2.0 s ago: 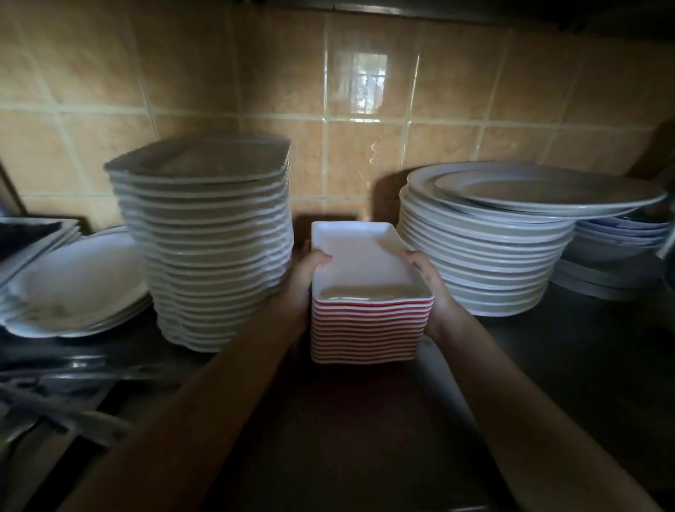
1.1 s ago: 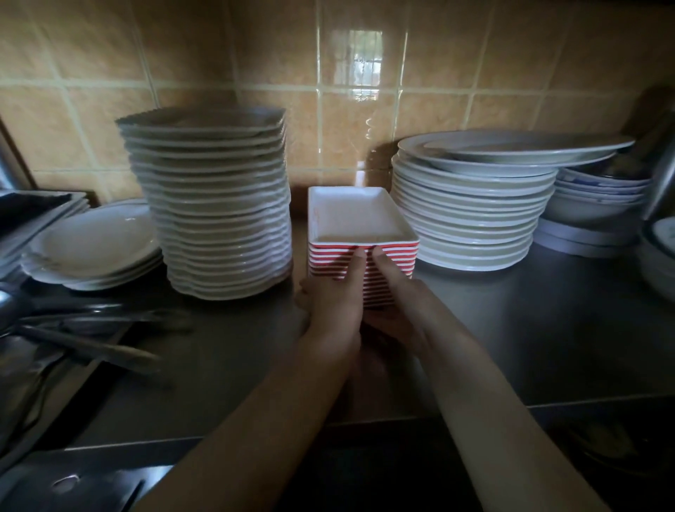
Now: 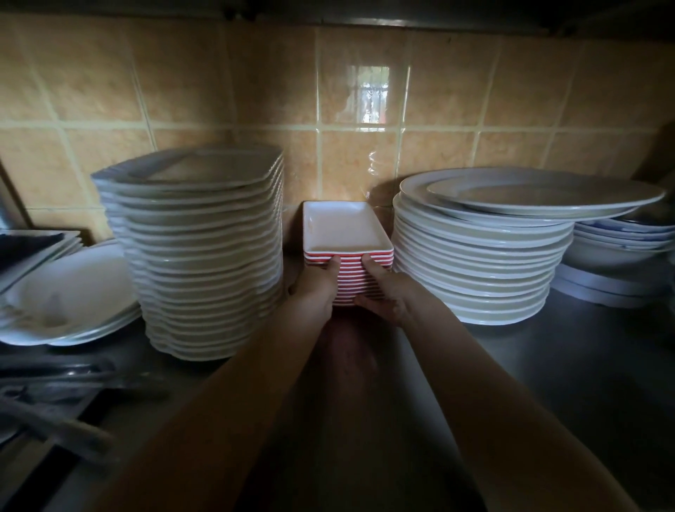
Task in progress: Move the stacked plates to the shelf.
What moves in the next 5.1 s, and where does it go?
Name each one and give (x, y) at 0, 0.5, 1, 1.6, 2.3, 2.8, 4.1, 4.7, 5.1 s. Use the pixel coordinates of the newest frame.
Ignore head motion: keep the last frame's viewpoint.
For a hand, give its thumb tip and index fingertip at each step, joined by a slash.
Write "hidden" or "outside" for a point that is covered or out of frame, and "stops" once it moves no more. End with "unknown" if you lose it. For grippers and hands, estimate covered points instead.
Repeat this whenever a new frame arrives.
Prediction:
stack of small red-and-white rectangular plates: (347, 250) (347, 252) (335, 292) hidden hidden hidden hidden hidden hidden
left hand: (334, 250)/(326, 260) (335, 268)/(324, 275) (209, 257)/(207, 261) unknown
right hand: (360, 256)/(361, 264) (357, 273)/(363, 281) (284, 223)/(286, 232) outside unknown

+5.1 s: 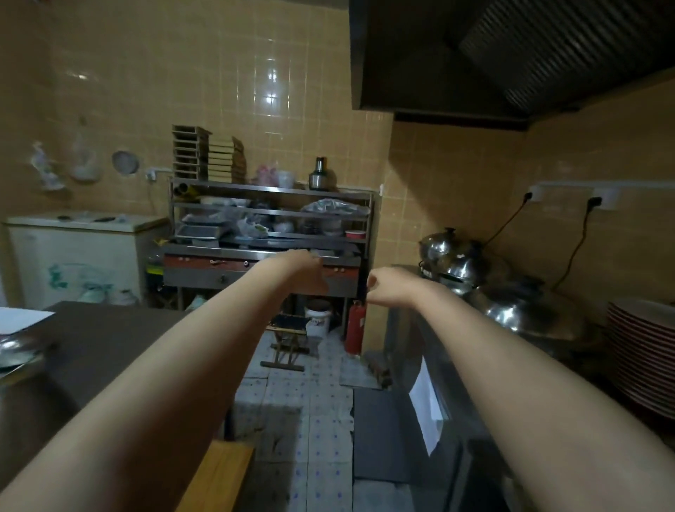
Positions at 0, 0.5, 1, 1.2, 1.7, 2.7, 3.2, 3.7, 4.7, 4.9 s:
left hand: (323, 284)/(317, 278) (335, 247)/(327, 244) (325, 222)/(321, 221) (310, 218)/(307, 217) (265, 199)/(261, 195) (190, 203)/(182, 204) (120, 188)/(112, 189) (53, 188)/(44, 190) outside outside
right hand: (363, 296)/(368, 292) (362, 246)/(364, 242) (350, 224)/(352, 225) (337, 221)/(336, 220) (290, 202)/(289, 201) (197, 203)/(189, 201) (123, 186)/(117, 184) (55, 186)/(42, 183) outside outside

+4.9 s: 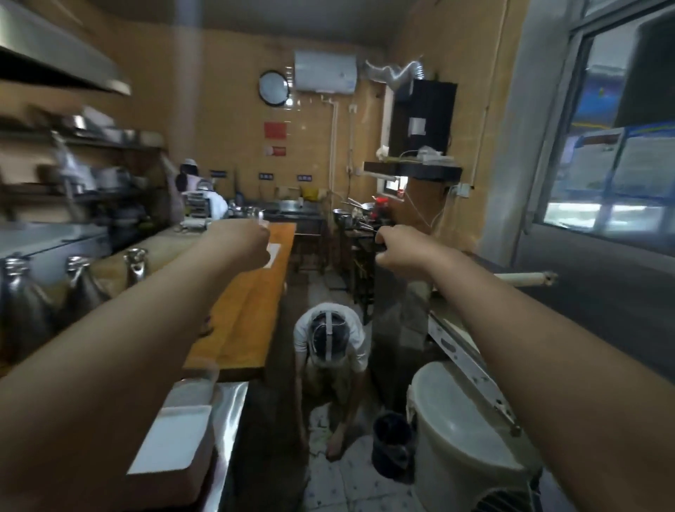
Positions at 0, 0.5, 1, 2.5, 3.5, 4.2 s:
stack of white rectangular plates with orange motif: (167, 454) (167, 454) (167, 454) (167, 454) (149, 451) (143, 459)
left hand: (260, 244)/(256, 243) (139, 285)/(127, 282) (17, 305)/(2, 311) (69, 428)/(44, 441) (142, 462)/(93, 492) (133, 471)/(153, 460)
right hand: (374, 254)/(376, 249) (265, 255)/(258, 243) (155, 259)/(133, 246) (118, 351)/(99, 340) (161, 431)/(132, 433) (157, 445)/(140, 436)

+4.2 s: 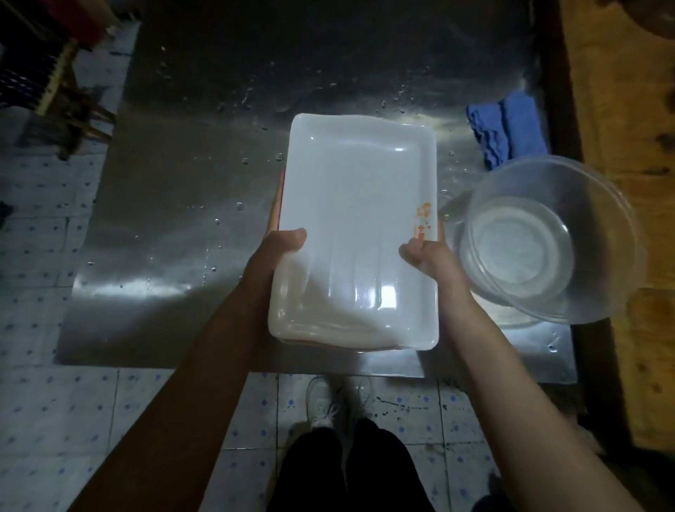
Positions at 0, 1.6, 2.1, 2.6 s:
stack of white rectangular plates with orange motif: (356, 232) hidden outside outside

